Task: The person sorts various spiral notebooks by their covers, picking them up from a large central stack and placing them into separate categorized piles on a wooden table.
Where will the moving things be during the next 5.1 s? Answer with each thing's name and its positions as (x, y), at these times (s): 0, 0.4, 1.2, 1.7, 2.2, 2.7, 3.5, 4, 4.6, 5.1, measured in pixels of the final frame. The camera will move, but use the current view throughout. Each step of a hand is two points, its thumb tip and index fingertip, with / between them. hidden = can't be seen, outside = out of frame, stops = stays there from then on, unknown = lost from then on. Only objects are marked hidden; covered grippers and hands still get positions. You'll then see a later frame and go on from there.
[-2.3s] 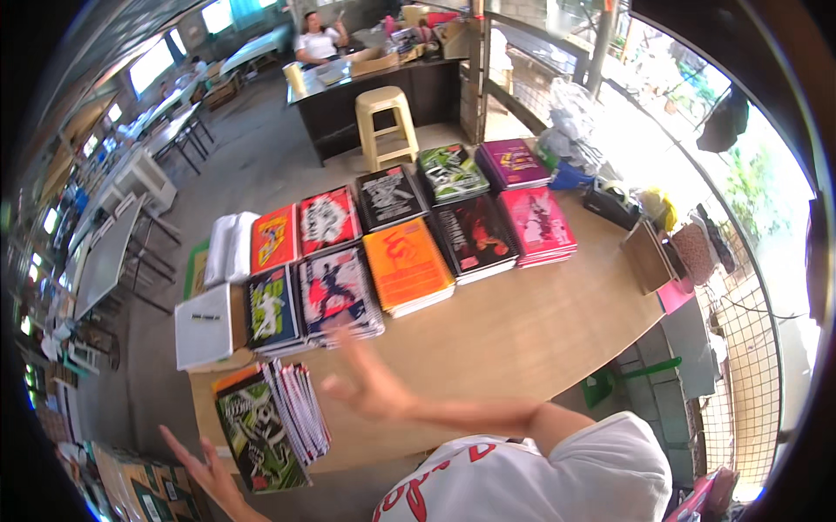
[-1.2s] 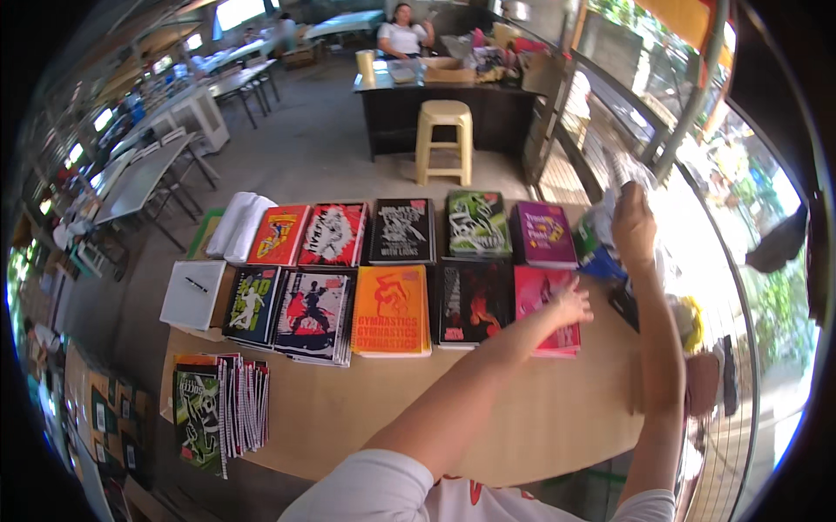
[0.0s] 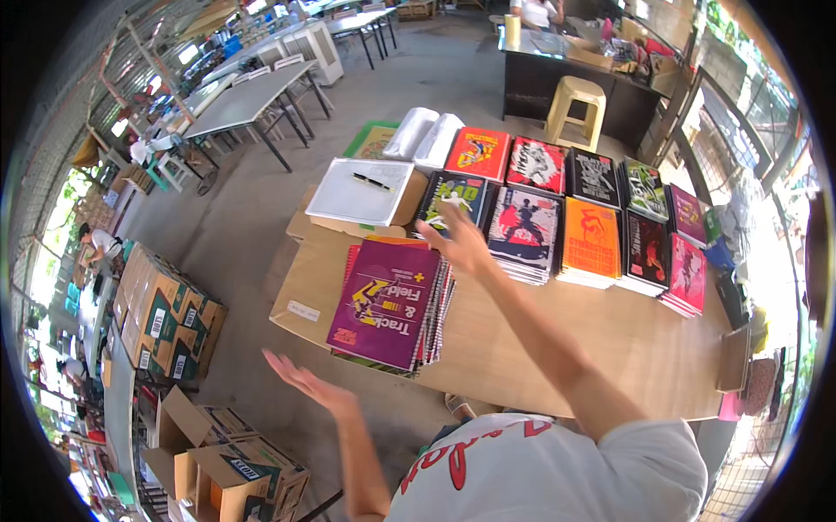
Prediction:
navy badminton notebook: (453, 202) (453, 202) (453, 202) (443, 213) (396, 110) (337, 289) (331, 288) hidden hidden hidden
red-orange volleyball notebook: (478, 153) (478, 153) (478, 153) (464, 160) (462, 118) (384, 294) (374, 304) hidden hidden hidden
white and navy karate notebook: (524, 228) (524, 228) (524, 228) (524, 228) (524, 228) (524, 228) (515, 231) (383, 284) hidden hidden
red baseball notebook: (537, 166) (537, 166) (537, 166) (537, 166) (537, 166) (537, 166) (523, 168) (530, 162) (399, 271) (494, 193)
black jiujitsu notebook: (594, 177) (594, 177) (594, 177) (594, 177) (594, 177) (594, 177) (594, 177) (594, 177) (594, 177) (578, 174)
left hand: (307, 352)/(281, 325) (275, 348)/(270, 336) (299, 252)/(322, 242) (423, 225)/(397, 220) (333, 128)/(312, 104) (328, 277)/(336, 268) (493, 233)/(477, 220) (351, 293)/(327, 273) (318, 279)/(332, 275) (568, 244)/(552, 238)
right hand: (421, 229)/(441, 202) (468, 237)/(470, 233) (461, 259)/(471, 251) (458, 169)/(433, 156) (482, 126)/(471, 118) (420, 269)/(452, 236) (518, 183)/(493, 162) (526, 174)/(507, 161) (417, 271)/(449, 238) (578, 200)/(554, 176)

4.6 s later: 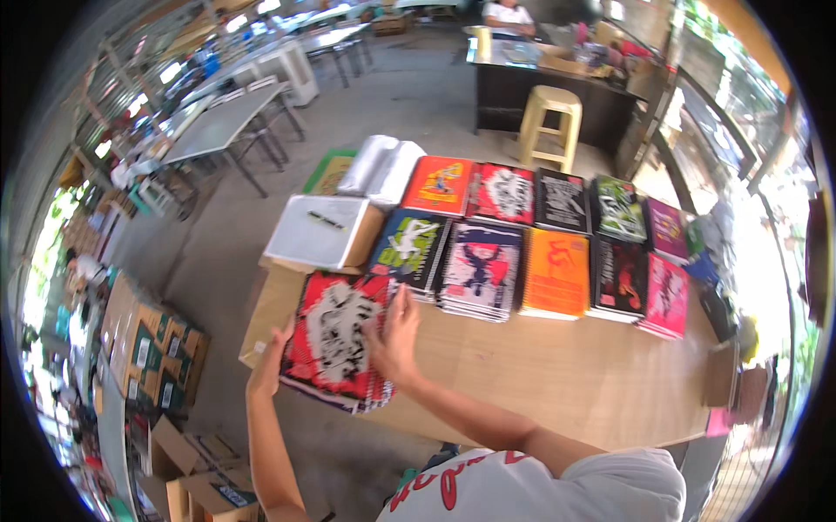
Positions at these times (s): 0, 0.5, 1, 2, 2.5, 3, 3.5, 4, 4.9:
red baseball notebook: (340, 335) (400, 291) (400, 291) hidden hidden hidden hidden hidden hidden
orange gymnastics notebook: (555, 273) (559, 271) (457, 277) (282, 362) (282, 362) (282, 362) hidden hidden hidden
black jiujitsu notebook: (562, 201) (560, 198) (575, 207) (333, 337) (333, 337) (333, 337) hidden hidden hidden
green soccer notebook: (619, 209) (619, 209) (619, 209) (625, 206) (636, 205) (692, 189) (341, 332) (411, 315) hidden
pink tennis notebook: (666, 295) (666, 295) (666, 295) (666, 295) (666, 295) (666, 295) (666, 295) (666, 295) (428, 318)
purple Track & Field notebook: (666, 228) (666, 228) (666, 228) (666, 228) (666, 228) (666, 228) (666, 228) (669, 231) (641, 213)
left hand: (277, 328)/(295, 319) (543, 280)/(526, 274) (403, 293)/(385, 252) (595, 301)/(585, 288) (620, 291)/(644, 282) (561, 283)/(572, 248) (274, 296)/(288, 291) (644, 365)/(660, 346) (354, 304)/(337, 269)
right hand: (374, 320)/(405, 286) (560, 226)/(533, 201) (571, 200)/(569, 194) (616, 219)/(603, 204) (634, 198)/(627, 192) (710, 203)/(712, 175) (374, 327)/(405, 281) (681, 240)/(686, 235) (658, 198)/(661, 170)

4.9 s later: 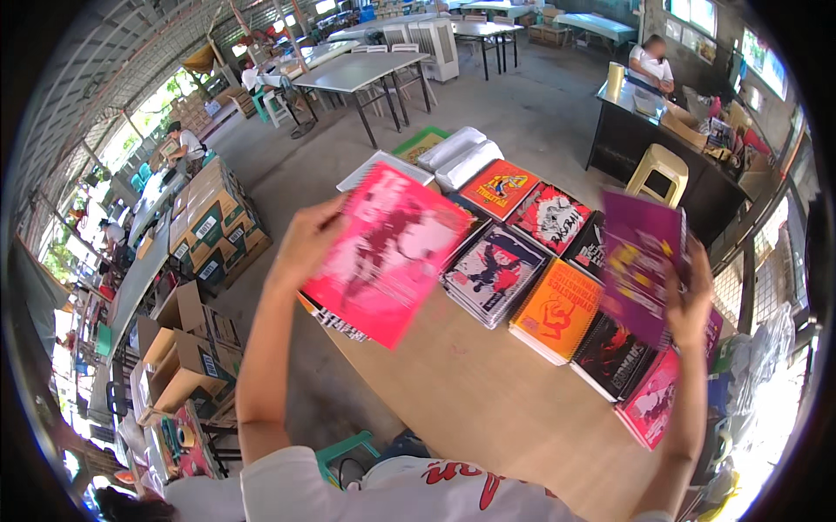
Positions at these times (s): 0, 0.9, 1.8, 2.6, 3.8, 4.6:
purple Track & Field notebook: (643, 268) (325, 247) (325, 247) hidden hidden hidden
navy badminton notebook: hidden (446, 220) (477, 229) hidden hidden hidden
red-orange volleyball notebook: (500, 188) (497, 180) (528, 145) (334, 236) (302, 215) hidden
white and navy karate notebook: (494, 270) (494, 270) (494, 270) (494, 270) (409, 235) hidden
red baseball notebook: (550, 217) (550, 217) (550, 217) (550, 217) (548, 205) (319, 212)
left hand: (346, 220)/(349, 194) (470, 251)/(462, 230) (447, 236)/(452, 228) (316, 212)/(337, 224) (360, 193)/(357, 176) (336, 340)/(361, 297)
right hand: (671, 261)/(685, 232) (506, 196)/(523, 192) (555, 152)/(556, 117) (357, 253)/(381, 213) (583, 217)/(588, 186) (533, 261)/(544, 247)

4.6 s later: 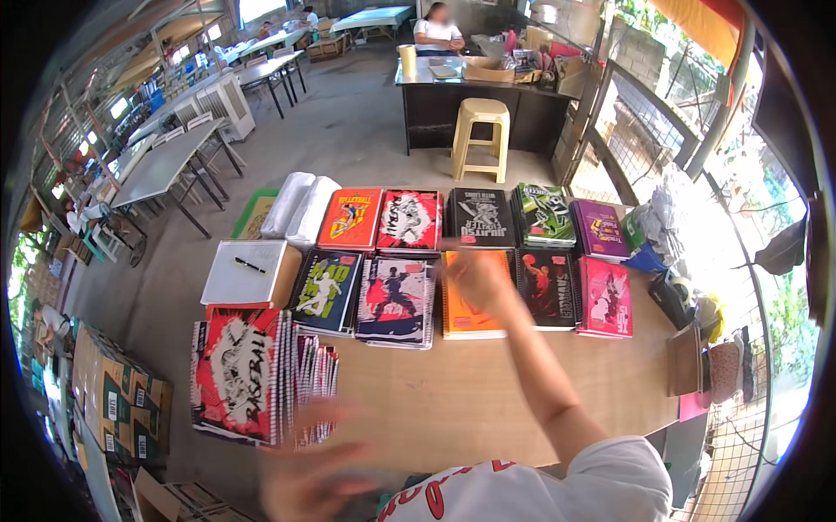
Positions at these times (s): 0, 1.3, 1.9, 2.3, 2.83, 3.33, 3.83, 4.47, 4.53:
orange gymnastics notebook: (473, 298) (231, 407) (281, 394) (281, 394) hidden hidden hidden hidden hidden
black jiujitsu notebook: (481, 217) (242, 345) (296, 313) (296, 313) hidden hidden hidden hidden hidden
black and red basketball notebook: (546, 287) (546, 287) (562, 284) (584, 271) (218, 355) hidden hidden hidden hidden
green soccer notebook: (545, 213) (545, 213) (549, 212) (586, 197) (282, 288) (236, 341) (236, 341) hidden hidden
pink tennis notebook: (606, 296) (606, 296) (606, 296) (606, 296) (606, 296) (606, 296) (612, 304) (349, 294) (297, 305)
purple Track & Field notebook: (600, 228) (600, 228) (600, 228) (600, 228) (600, 228) (600, 228) (604, 238) (583, 197) (544, 205)
left hand: (356, 482)/(348, 433) (191, 330)/(216, 328) (568, 301)/(590, 288) (563, 264)/(557, 248) (202, 340)/(199, 320) (245, 438)/(205, 367) (628, 315)/(639, 304) (355, 325)/(331, 286) (249, 312)/(229, 285)
right hand: (443, 275)/(444, 257) (253, 380)/(285, 326) (558, 225)/(578, 212) (611, 202)/(615, 187) (351, 315)/(368, 235) (413, 329)/(440, 275) (613, 244)/(628, 227) (627, 202)/(634, 167) (593, 199)/(604, 155)

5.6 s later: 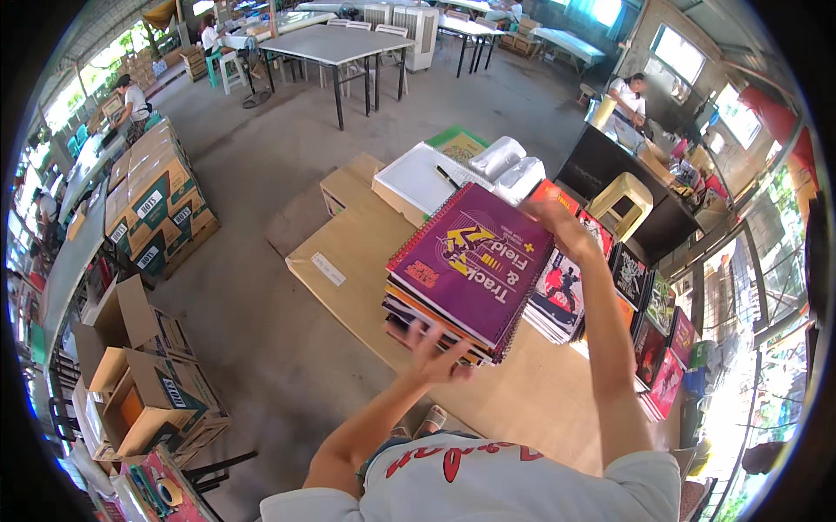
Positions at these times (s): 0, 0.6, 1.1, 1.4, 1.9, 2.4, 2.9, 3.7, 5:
stack of assorted spiral notebooks: (464, 281) (471, 294) (411, 251) (369, 211) (361, 198) stops
purple Track & Field notebook: (472, 262) (470, 261) (398, 195) (368, 156) (367, 152) (367, 144) stops
navy badminton notebook: (519, 248) (519, 248) (519, 248) (519, 248) (519, 248) (519, 248) (514, 250) (502, 336) (502, 336)
red-orange volleyball notebook: (555, 198) (555, 198) (555, 198) (555, 198) (555, 198) (555, 198) (546, 210) (526, 369) (531, 401)
white and navy karate notebook: (558, 294) (558, 294) (558, 294) (558, 294) (558, 294) (558, 294) (558, 294) (558, 294) (509, 380)
red baseball notebook: (597, 235) (597, 235) (597, 235) (597, 235) (597, 235) (597, 235) (597, 235) (597, 235) (598, 309)
left hand: (455, 380)/(453, 344) (381, 257)/(381, 252) (346, 226)/(350, 228) (325, 204)/(330, 209) (320, 199)/(324, 205) (367, 284)/(363, 282) (496, 242)/(489, 222) (509, 337)/(505, 319) (487, 372)/(484, 351)
right hand: (547, 203)/(532, 216) (511, 337)/(487, 332) (456, 282)/(437, 278) (420, 241)/(406, 240) (401, 238)/(395, 240) (530, 270)/(527, 265) (535, 208)/(522, 196) (558, 360)/(581, 340) (608, 313)/(609, 309)

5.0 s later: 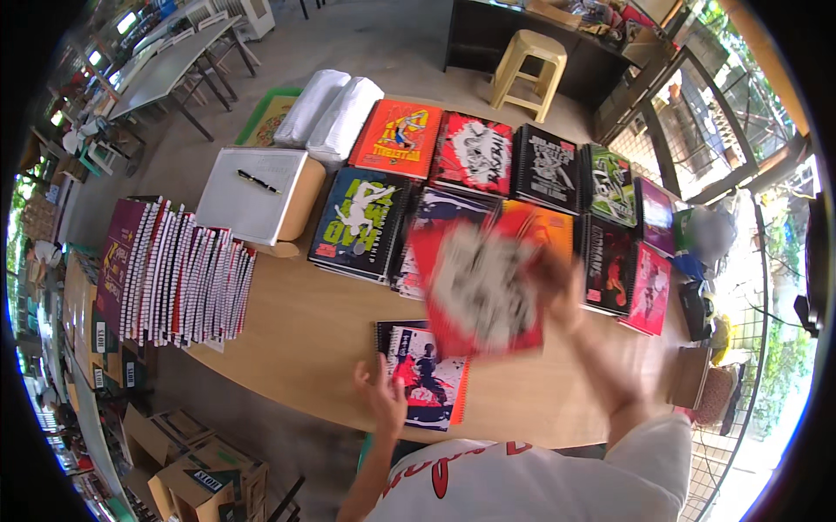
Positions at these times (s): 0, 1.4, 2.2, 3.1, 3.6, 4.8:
red baseball notebook: (478, 287) (403, 319) (403, 319) hidden hidden hidden
orange gymnastics notebook: (546, 231) (354, 336) (398, 362) hidden hidden hidden
black jiujitsu notebook: (547, 167) (386, 376) (341, 372) (341, 372) hidden hidden
black and red basketball notebook: (609, 265) (609, 265) (603, 268) (415, 353) hidden hidden
green soccer notebook: (611, 185) (611, 185) (617, 186) (522, 379) (372, 369) hidden
pink tennis notebook: (648, 288) (648, 288) (648, 288) (648, 288) (648, 288) (317, 361)
purple Track & Field notebook: (656, 215) (656, 215) (656, 215) (656, 215) (656, 215) (362, 381)
left hand: (394, 378)/(379, 358) (378, 373)/(347, 345) (620, 284)/(625, 284) (395, 339)/(384, 314) (453, 349)/(450, 305) (303, 347)/(297, 329)
right hand: (509, 269)/(512, 258) (419, 372)/(433, 345) (607, 185)/(593, 178) (560, 364)/(569, 336) (569, 289)/(590, 266) (414, 369)/(375, 381)

